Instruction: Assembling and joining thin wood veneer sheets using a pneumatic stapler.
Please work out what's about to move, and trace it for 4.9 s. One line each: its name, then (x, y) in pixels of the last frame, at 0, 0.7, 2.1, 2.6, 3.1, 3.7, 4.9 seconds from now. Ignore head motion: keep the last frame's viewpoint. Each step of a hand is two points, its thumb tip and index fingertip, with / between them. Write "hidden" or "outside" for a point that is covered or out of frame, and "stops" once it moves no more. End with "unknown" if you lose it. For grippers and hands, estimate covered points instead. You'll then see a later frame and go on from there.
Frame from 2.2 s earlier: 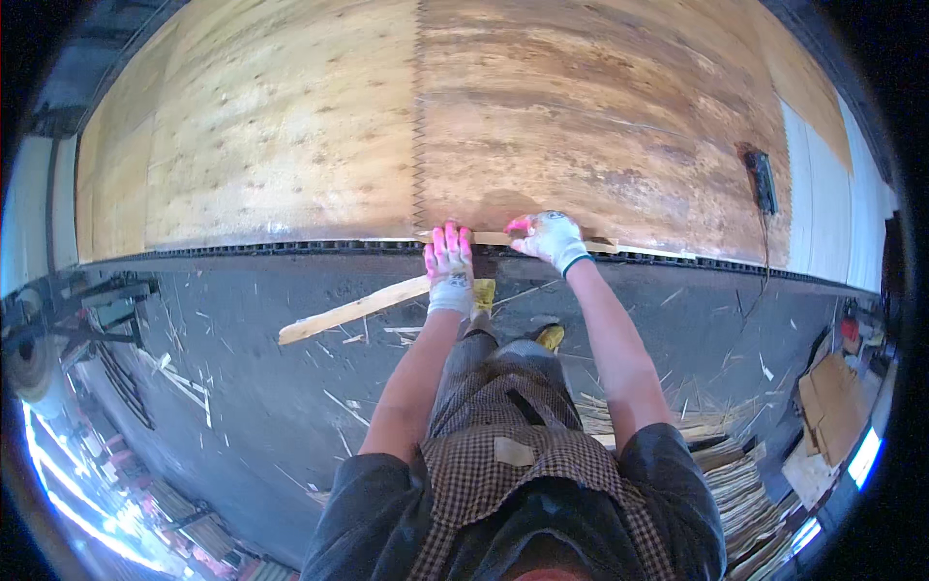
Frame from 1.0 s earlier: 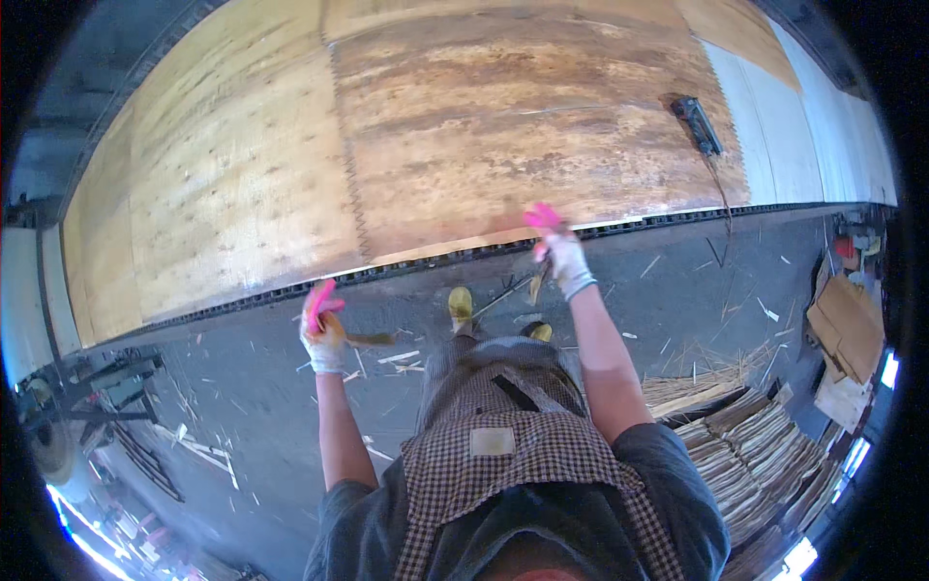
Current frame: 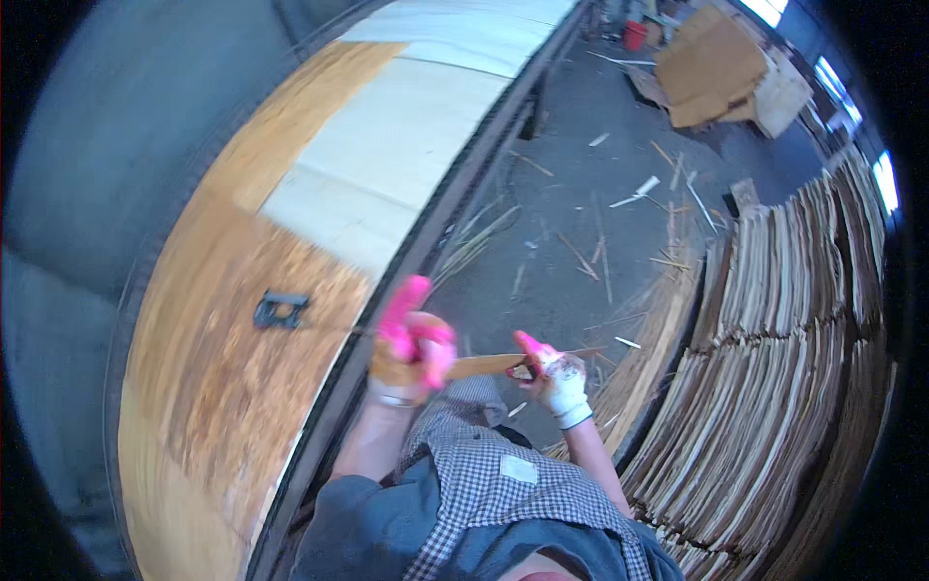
serrated veneer sheet: (717, 70) (717, 70) (716, 55) (714, 55) (702, 43) (675, 31) outside
small metal scraper knife: (523, 372) hidden (748, 71) (729, 51) hidden hidden outside
long veneer strip: (483, 365) (751, 292) hidden hidden hidden hidden hidden
left hand: (402, 357)/(421, 286) (581, 129)/(573, 120) (667, 52)/(665, 51) (718, 67)/(718, 60) (697, 46)/(698, 47) (671, 25)/(675, 27) outside
right hand: (514, 379)/(518, 338) (715, 288)/(712, 298) (762, 79)/(755, 75) (742, 59)/(736, 55) (699, 30)/(709, 32) (678, 19)/(678, 17) outside

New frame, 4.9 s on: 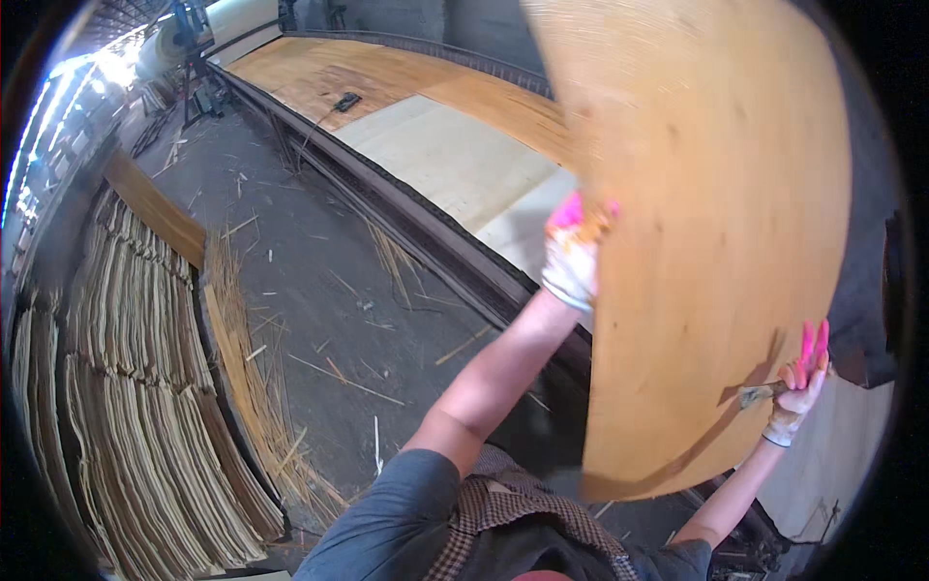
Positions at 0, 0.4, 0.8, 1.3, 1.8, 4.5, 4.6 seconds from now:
black pneumatic stapler: (347, 102) (347, 102) (347, 102) (347, 102) (347, 102) (369, 100) (370, 100)
serrated veneer sheet: (697, 240) (525, 179) (505, 238) (491, 221) (452, 185) (462, 200) (462, 200)
small metal scraper knife: (759, 394) (528, 317) (500, 323) (528, 344) (418, 255) hidden hidden
left hand: (613, 217)/(611, 197) (428, 149)/(422, 149) (405, 227)/(408, 231) (372, 144)/(378, 146) (342, 147)/(342, 146) (329, 158)/(331, 162) (330, 158)/(332, 161)
right hand: (827, 369)/(820, 340) (534, 281)/(519, 295) (549, 299)/(540, 297) (562, 315)/(559, 322) (458, 241)/(458, 244) (366, 123)/(371, 127) (368, 124)/(372, 129)

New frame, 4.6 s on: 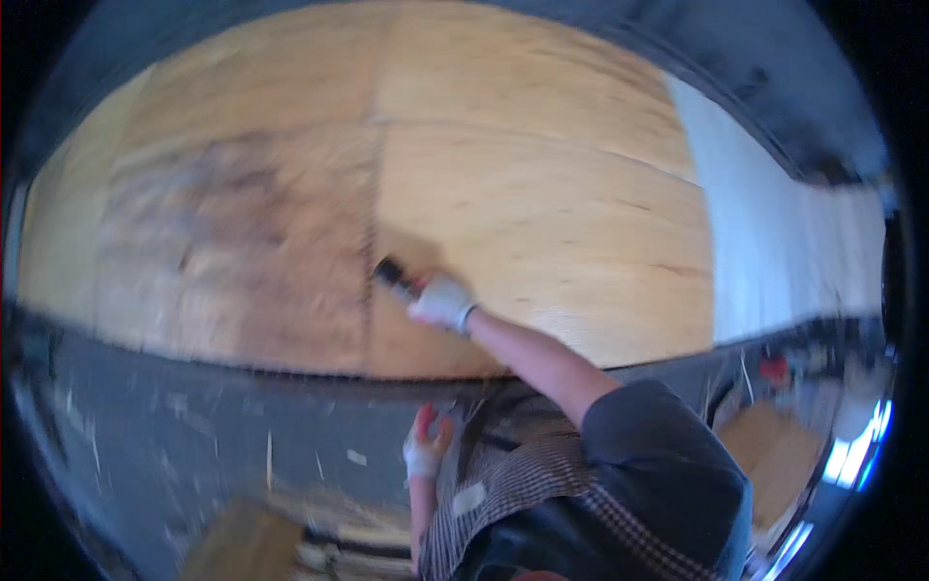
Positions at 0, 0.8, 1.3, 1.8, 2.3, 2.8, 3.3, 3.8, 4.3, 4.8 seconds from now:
black pneumatic stapler: (395, 279) (630, 295) (728, 340) (705, 241) (700, 264) (688, 251) stops
small metal scraper knife: hidden hidden hidden hidden hidden (739, 461) (735, 463) (743, 500) hidden hidden
left hand: (448, 423)/(428, 408) (545, 377)/(536, 339) (647, 310)/(641, 282) (651, 233)/(632, 206) (646, 311)/(637, 297) (728, 372)/(728, 365) (739, 346)/(737, 334) (773, 382)/(774, 374) (771, 391)/(771, 382) (794, 432)/(790, 435)
right hand: (417, 309)/(422, 304) (613, 306)/(611, 303) (708, 353)/(702, 351) (698, 250)/(693, 252) (708, 303)/(708, 290) (756, 445)/(751, 436) (744, 470)/(740, 458) (754, 500)/(748, 500) (765, 514)/(762, 516) (764, 457)/(763, 459)

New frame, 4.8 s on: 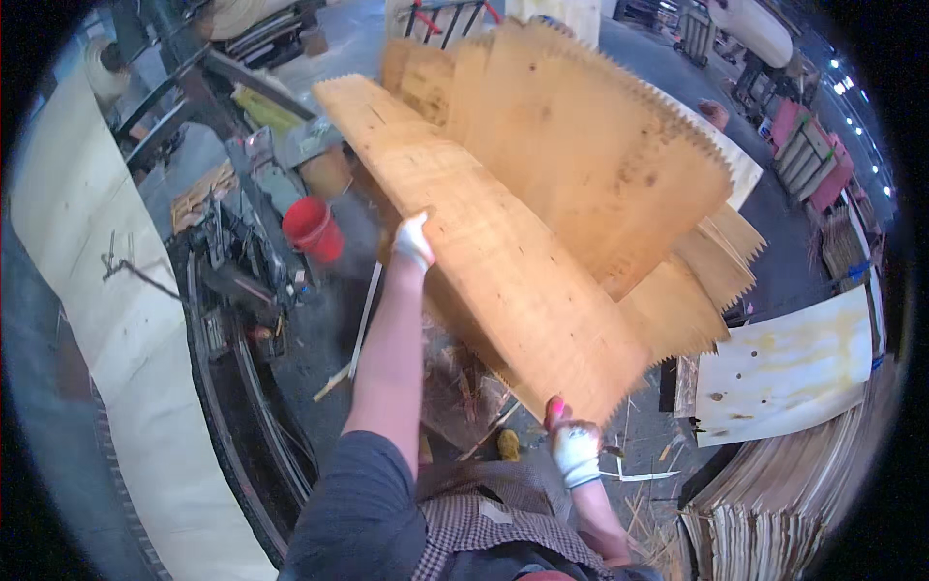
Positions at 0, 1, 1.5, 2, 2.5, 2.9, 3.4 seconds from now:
serrated veneer sheet: (486, 247) outside outside outside hidden outside outside
right hand: (564, 431)/(569, 422) outside outside outside unknown

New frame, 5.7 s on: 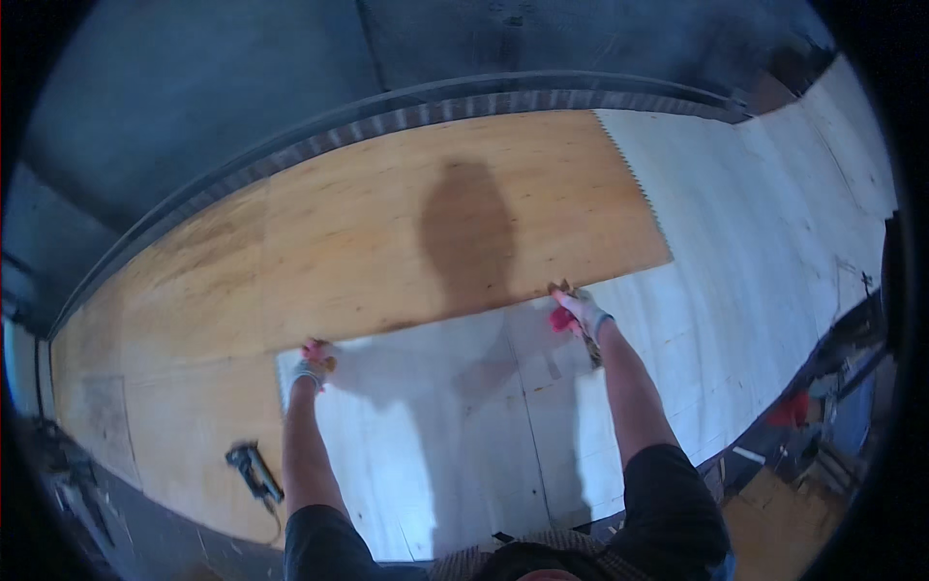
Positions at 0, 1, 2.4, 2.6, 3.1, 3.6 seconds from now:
serrated veneer sheet: (457, 218) (176, 261) stops
small metal scraper knife: (589, 346) outside hidden hidden (717, 580) (793, 499)
left hand: (324, 366)/(304, 346) (483, 507)/(477, 511) (739, 554)/(741, 544) outside/(759, 576) (766, 574)/(775, 570) unknown
right hand: (555, 292)/(555, 301) outside outside unknown

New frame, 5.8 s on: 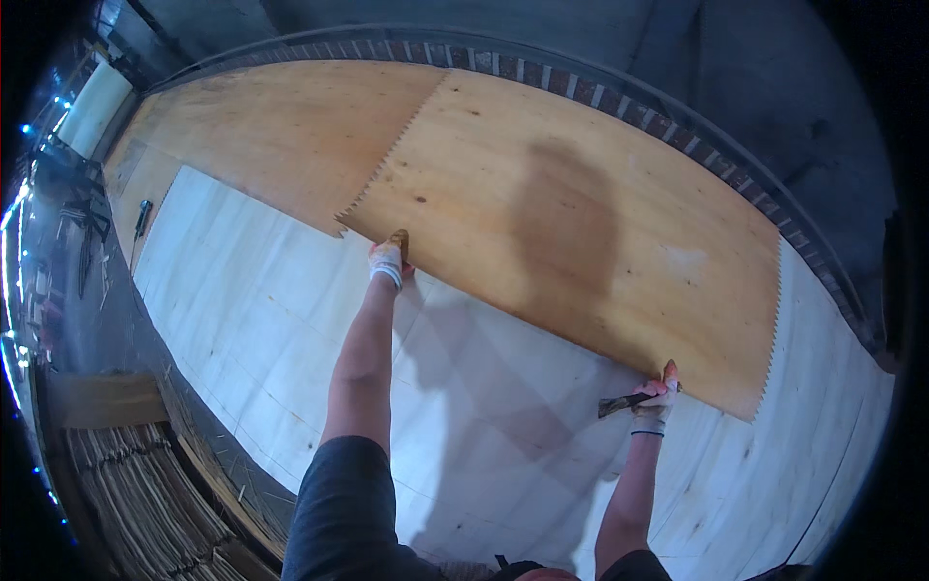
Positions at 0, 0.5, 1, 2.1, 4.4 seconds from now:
serrated veneer sheet: (566, 218) (582, 224) (610, 244) (643, 258) hidden
small metal scraper knife: (621, 404) (619, 387) (615, 425) (684, 445) outside
left hand: (414, 233)/(407, 227) (404, 233)/(398, 249) (401, 254)/(399, 266) (503, 315)/(491, 279) outside/(626, 574)
right hand: (679, 373)/(677, 367) (678, 372)/(671, 371) (644, 370)/(641, 364) (708, 395)/(701, 391) outside

